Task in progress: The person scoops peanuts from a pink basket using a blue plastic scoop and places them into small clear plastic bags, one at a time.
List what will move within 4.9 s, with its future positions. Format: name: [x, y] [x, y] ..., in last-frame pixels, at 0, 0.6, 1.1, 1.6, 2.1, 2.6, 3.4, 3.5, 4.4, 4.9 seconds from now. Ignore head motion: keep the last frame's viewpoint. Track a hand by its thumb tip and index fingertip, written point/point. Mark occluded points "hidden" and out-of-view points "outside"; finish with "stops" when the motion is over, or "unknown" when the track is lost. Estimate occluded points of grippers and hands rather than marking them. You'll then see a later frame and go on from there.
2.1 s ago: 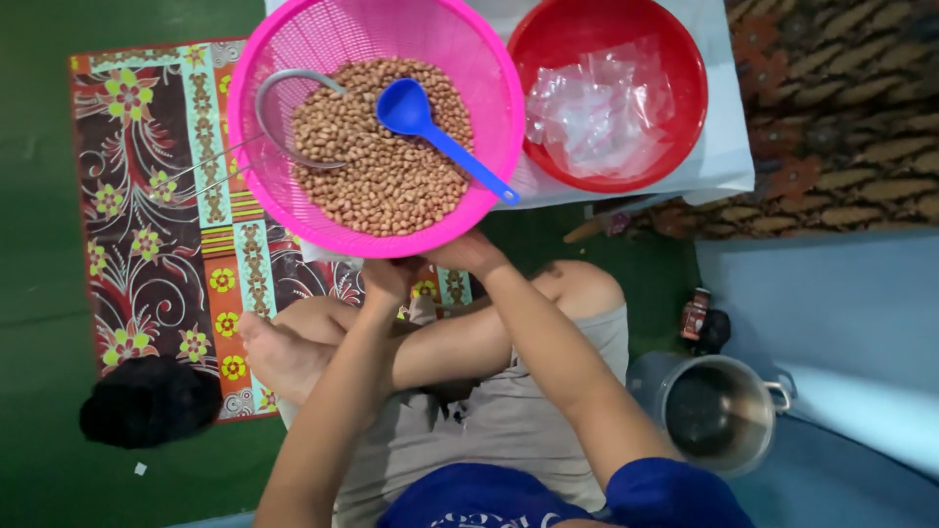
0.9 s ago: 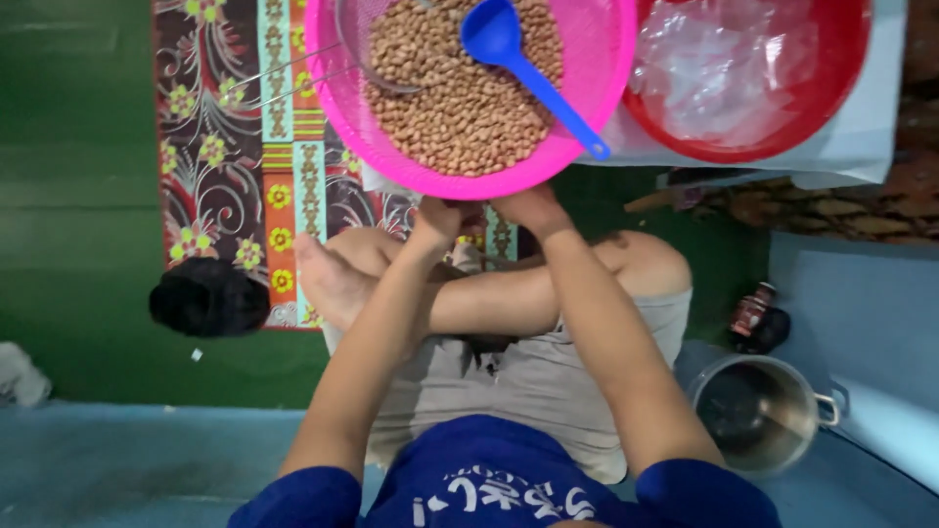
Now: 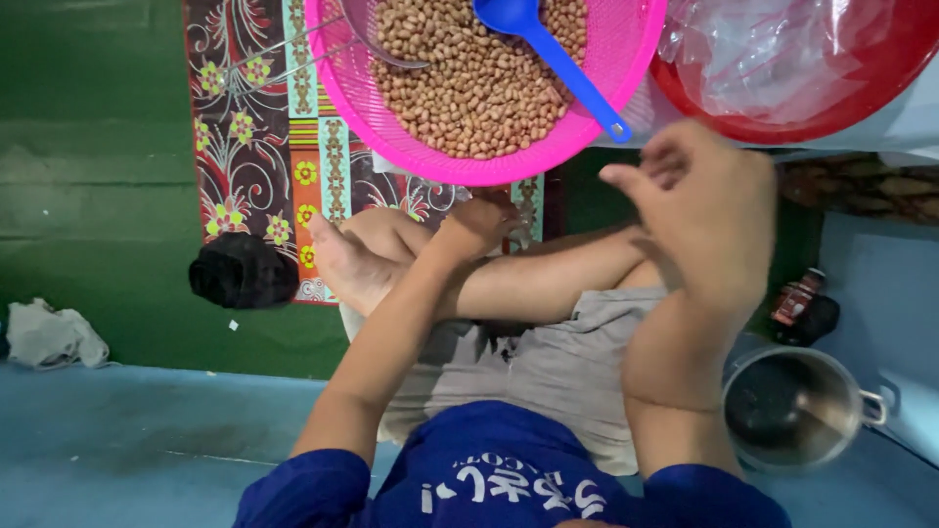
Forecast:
blue plastic scoop: [543, 41] [537, 14] [538, 37] [564, 24] [593, 22] [554, 38] [542, 44] [546, 43] [572, 17] [573, 22]
small clear plastic bag: hidden hidden hidden hidden [526, 255] [421, 98] [430, 86] [426, 88] [427, 83] [432, 94]
left hand: [520, 222]/[513, 223] [518, 226]/[511, 229] [517, 230]/[516, 225] [517, 227]/[510, 233] [517, 263]/[520, 256] [411, 112]/[402, 113] [430, 98]/[417, 95] [426, 102]/[411, 100] [423, 94]/[410, 99] [428, 101]/[410, 107]
right hand: [594, 178]/[638, 164] [562, 52]/[577, 12] [580, 89]/[569, 50] [622, 93]/[614, 52] [689, 96]/[674, 53] [631, 103]/[613, 67] [627, 102]/[604, 69] [638, 97]/[616, 65] [662, 97]/[644, 56] [666, 95]/[646, 58]

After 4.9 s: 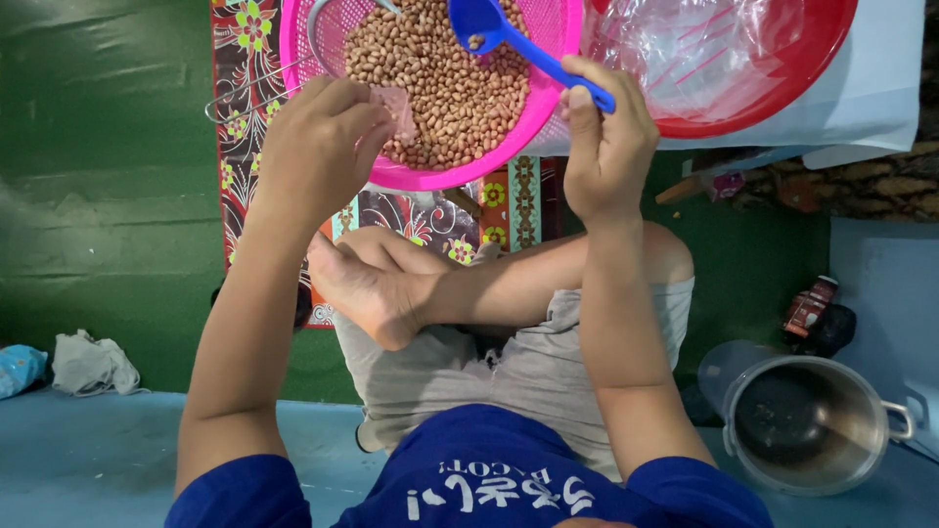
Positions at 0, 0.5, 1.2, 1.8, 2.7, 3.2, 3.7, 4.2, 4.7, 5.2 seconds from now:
blue plastic scoop: [522, 45] [479, 53] [596, 225] [540, 259] [665, 167] [663, 162] [663, 157] [650, 155] [684, 148] [708, 135]
small clear plastic bag: [393, 113] [392, 95] [397, 104] [471, 239] hidden hidden hidden hidden hidden hidden
left hand: [390, 119]/[375, 126] [383, 104]/[357, 65] [383, 116]/[379, 106] [457, 252]/[471, 228] unknown
right hand: [580, 95]/[567, 67] [565, 143]/[549, 108] [742, 311]/[703, 287] [486, 244]/[484, 241] [595, 147]/[610, 137] [601, 149]/[619, 148] [609, 147]/[626, 147] [603, 156]/[622, 146] [629, 143]/[651, 132] [635, 118]/[713, 56]

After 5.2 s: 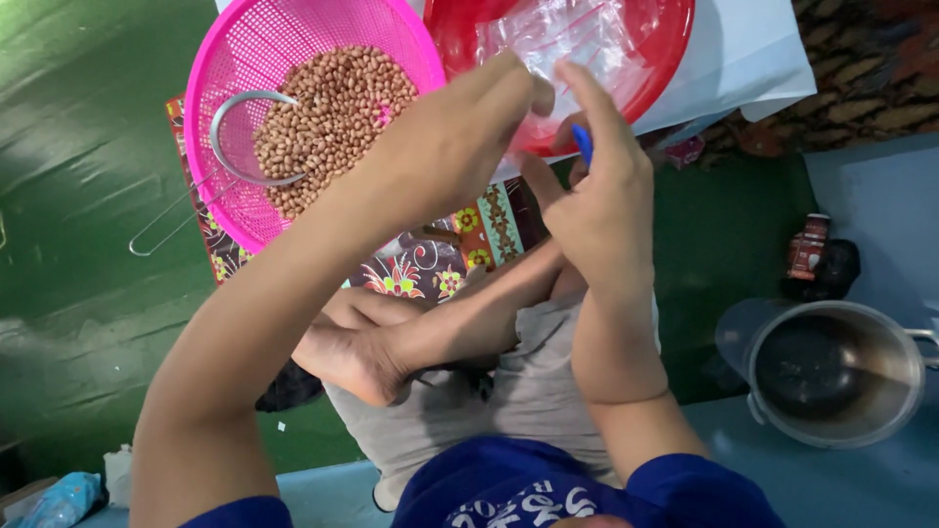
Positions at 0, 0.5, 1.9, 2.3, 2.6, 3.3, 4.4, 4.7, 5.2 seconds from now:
blue plastic scoop: [584, 147] [549, 177] [439, 271] [540, 252] [539, 261] [432, 113] [388, 152] [412, 135] [380, 165]
small clear plastic bag: [534, 129] [490, 172] [387, 269] [404, 273] [409, 299] [312, 292] [325, 282] [286, 231] [303, 242]
left hand: [509, 138]/[531, 112] [480, 179]/[480, 161] [403, 285]/[398, 282] [388, 298]/[400, 306] [391, 343]/[399, 328] [297, 314]/[295, 312] [304, 304]/[300, 302] [278, 253]/[273, 252] [294, 256]/[292, 256]
right hand: [515, 147]/[560, 76] [498, 179]/[497, 171] [387, 283]/[392, 280] [419, 273]/[435, 280] [420, 305]/[439, 299] [491, 172]/[475, 135] [442, 167]/[430, 150] [466, 152]/[452, 138] [415, 192]/[407, 175]

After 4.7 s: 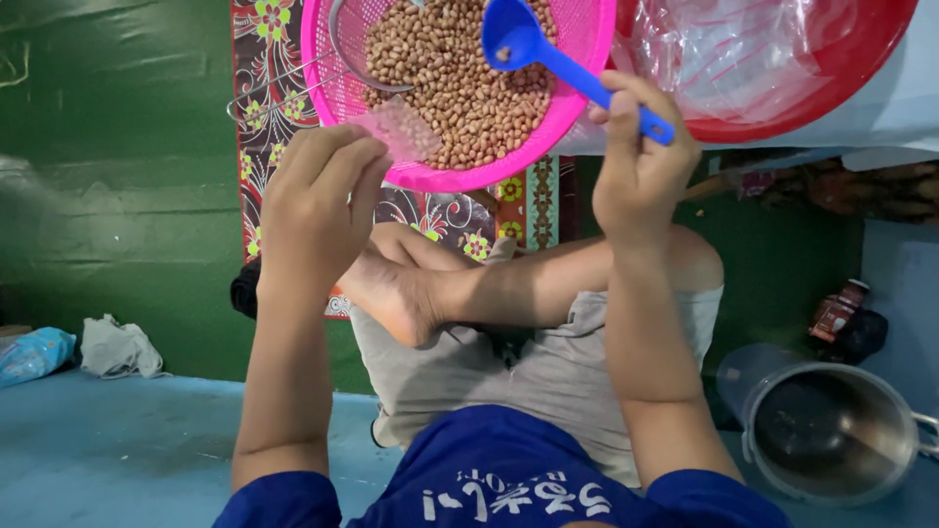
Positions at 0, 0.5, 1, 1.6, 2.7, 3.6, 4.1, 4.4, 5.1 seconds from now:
blue plastic scoop: [563, 67] [520, 90] [532, 93] [529, 94] [469, 101] [620, 240] [637, 197] [629, 192] [597, 188]
small clear plastic bag: [399, 133] [409, 150] [408, 156] [415, 156] [424, 103] [482, 193] [489, 202] [488, 223] [495, 190]
left hand: [383, 154]/[379, 152] [396, 163]/[393, 162] [398, 168]/[391, 167] [404, 168]/[397, 168] [419, 106]/[390, 96] [440, 205]/[446, 199] [468, 209]/[470, 197] [465, 216]/[479, 224] [475, 193]/[493, 166]
right hand: [620, 101]/[600, 84] [549, 130]/[540, 110] [578, 114]/[565, 96] [569, 120]/[558, 101] [524, 195]/[510, 160] [554, 239]/[565, 188] [507, 219]/[500, 215] [507, 234]/[493, 236] [525, 206]/[540, 181]

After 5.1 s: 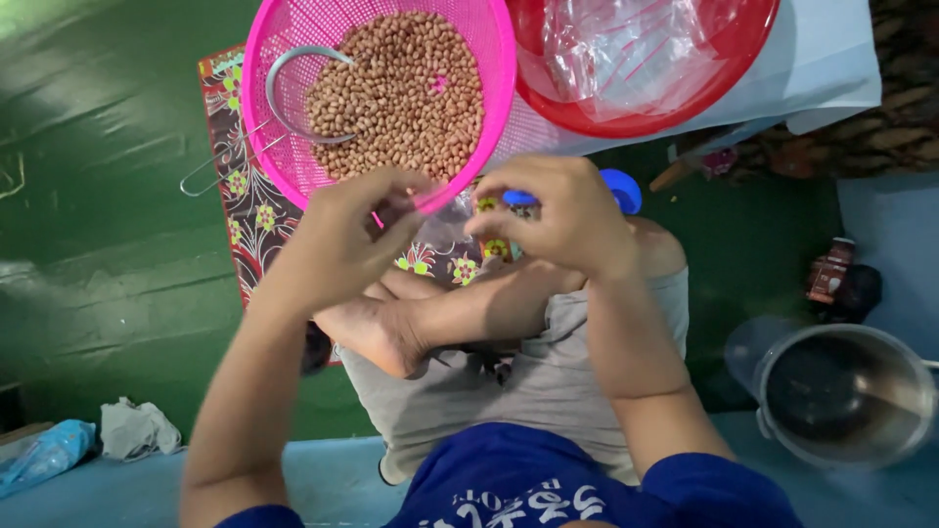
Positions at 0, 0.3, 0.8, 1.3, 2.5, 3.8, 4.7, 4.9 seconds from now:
blue plastic scoop: [525, 198] [535, 168] [616, 187] [622, 183] [618, 198] [565, 200] [546, 210] [546, 211]
small clear plastic bag: [437, 216] [456, 240] hidden hidden hidden hidden hidden hidden
small clear plastic bag: hidden hidden hidden hidden [581, 65] [445, 250] [436, 248] [446, 268]
left hand: [418, 222]/[431, 194] [440, 235]/[456, 232] unknown
right hand: [461, 226]/[474, 201] [485, 163]/[493, 174] [483, 166]/[512, 186] [490, 173]/[505, 170] [496, 220]/[499, 199] [453, 237]/[478, 227] [444, 255]/[471, 251] [458, 268]/[476, 264]

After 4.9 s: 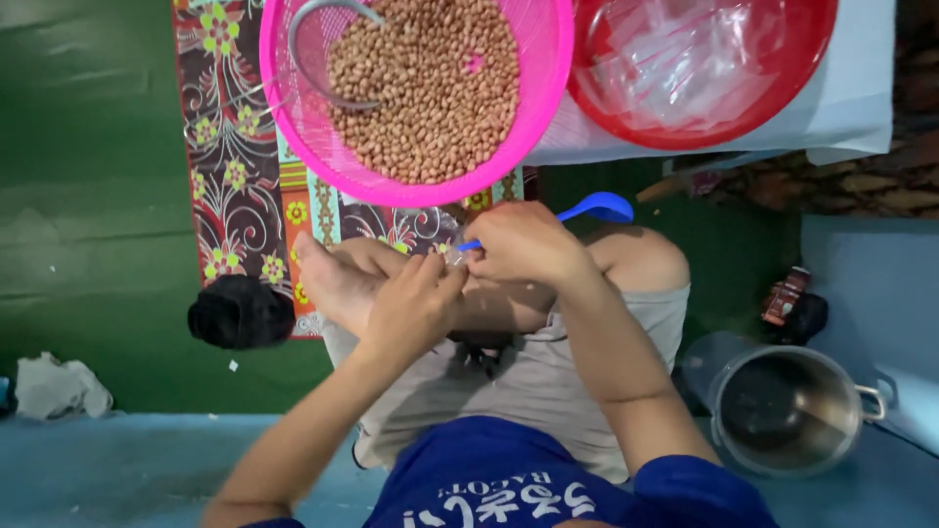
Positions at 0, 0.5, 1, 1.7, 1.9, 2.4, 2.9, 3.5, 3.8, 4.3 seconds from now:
blue plastic scoop: [565, 214] [618, 269] [521, 49] [475, 83] [480, 79] [517, 64] [436, 101] [653, 256] [520, 235] [506, 229]
small clear plastic bag: [453, 260] [446, 243] [470, 252] [470, 256] [469, 246] [426, 208] [400, 105] [427, 192] [457, 256] [443, 240]
left hand: [459, 288]/[459, 276] [447, 252]/[448, 247] [461, 252]/[462, 251] [464, 252]/[464, 250] [466, 251]/[464, 247] [391, 235]/[388, 218] [395, 110]/[339, 49] [416, 219]/[410, 211] [439, 256]/[450, 236] [437, 240]/[433, 232]
right hand: [468, 261]/[485, 260] [761, 317]/[679, 292] [599, 92]/[586, 61] [524, 102]/[518, 82] [541, 93]/[529, 77] [587, 89]/[573, 68] [504, 173]/[498, 141] [812, 384]/[742, 322] [451, 263]/[462, 212] [443, 237]/[439, 232]

